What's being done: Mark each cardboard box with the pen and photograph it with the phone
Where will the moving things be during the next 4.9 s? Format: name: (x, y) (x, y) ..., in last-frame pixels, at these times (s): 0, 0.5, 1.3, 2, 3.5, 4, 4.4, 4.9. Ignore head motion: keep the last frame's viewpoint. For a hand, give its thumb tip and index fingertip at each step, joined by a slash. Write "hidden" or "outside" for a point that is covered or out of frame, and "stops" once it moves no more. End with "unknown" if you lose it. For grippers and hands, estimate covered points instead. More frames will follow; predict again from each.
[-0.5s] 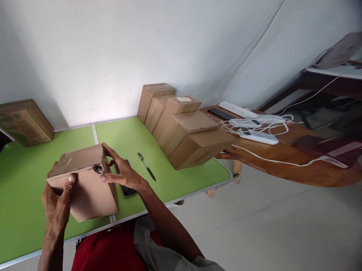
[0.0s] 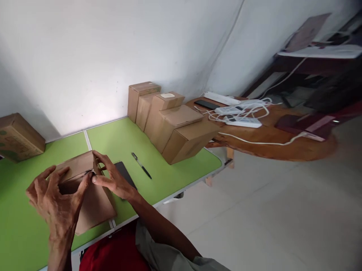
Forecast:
plain taped cardboard box with a black corner mark: (84, 192) (88, 190) (88, 187) (88, 188) (87, 189) (86, 189) (76, 196) (78, 194)
black and clear pen: (141, 166) (141, 166) (137, 155) (113, 166) (138, 169) stops
black smartphone: (126, 178) (126, 178) (126, 178) hidden hidden (125, 172) (96, 181) (102, 181)
left hand: (85, 172)/(69, 168) (80, 176)/(65, 163) (93, 177)/(70, 162) (89, 176)/(71, 164) (90, 178)/(66, 165) (88, 176)/(67, 164) (82, 178)/(66, 167) (82, 178)/(66, 167)
right hand: (88, 180)/(89, 150) (80, 174)/(87, 147) (131, 159)/(134, 163) (95, 169)/(93, 168) unknown

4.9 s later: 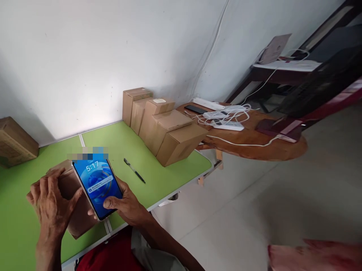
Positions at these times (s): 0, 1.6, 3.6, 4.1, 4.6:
plain taped cardboard box with a black corner mark: (74, 199) (73, 196) (189, 159) hidden hidden
cardboard box with green coconut print: (17, 142) (17, 142) (17, 142) outside outside
black smartphone: (98, 185) (122, 177) stops
left hand: (77, 183)/(61, 172) (49, 201)/(59, 188) (36, 155)/(42, 156) unknown
right hand: (99, 205)/(91, 183) (87, 201)/(91, 173) (84, 177)/(89, 187) (39, 169)/(46, 174) (39, 161)/(50, 147)

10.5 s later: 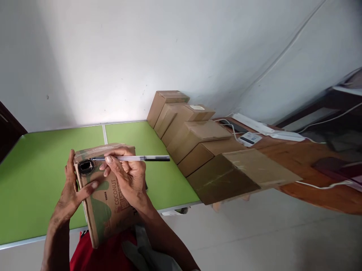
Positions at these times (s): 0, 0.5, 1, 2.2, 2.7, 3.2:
cardboard box with green coconut print: hidden (96, 185) (96, 185) hidden hidden (94, 178)
black and clear pen: hidden (153, 160) (149, 166) stops
black smartphone: hidden (135, 171) (134, 169) (93, 179) (144, 161) (155, 158)
right hand: (108, 156)/(107, 158) (152, 165)/(153, 167) (132, 175)/(142, 169) (84, 210)/(86, 181) (145, 162)/(140, 158) (155, 156)/(158, 160)

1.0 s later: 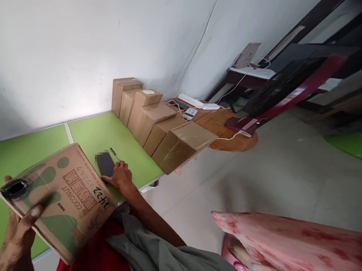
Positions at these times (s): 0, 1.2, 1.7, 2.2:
cardboard box with green coconut print: (61, 199) hidden hidden (58, 192)
black smartphone: (106, 166) (44, 198) (107, 158) (123, 150)
right hand: (105, 173)/(114, 164) (27, 246)/(37, 203) (105, 161)/(104, 156) (123, 149)/(126, 152)

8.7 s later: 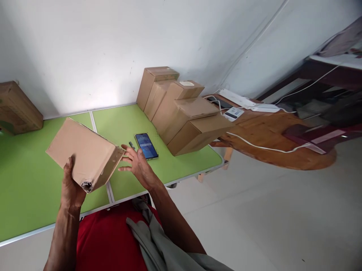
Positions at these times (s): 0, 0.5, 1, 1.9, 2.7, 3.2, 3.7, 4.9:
plain taped cardboard box with a black corner mark: (85, 154) (75, 146) (93, 144) (90, 174) (84, 175) (86, 176) stops
black and clear pen: (133, 148) (133, 148) (133, 148) (133, 148) (135, 146) (119, 148) hidden (147, 143)
left hand: (72, 155)/(77, 153) (77, 155)/(86, 151) (90, 198)/(97, 182) (75, 156)/(63, 140) (73, 165)/(60, 142) (73, 162)/(63, 152) (90, 165)/(65, 160) (90, 169)/(72, 152)
right hand: (137, 147)/(118, 146) (101, 162)/(108, 145) (115, 133)/(111, 114) (98, 146)/(95, 130) (130, 152)/(132, 151) (111, 148)/(108, 153) unknown

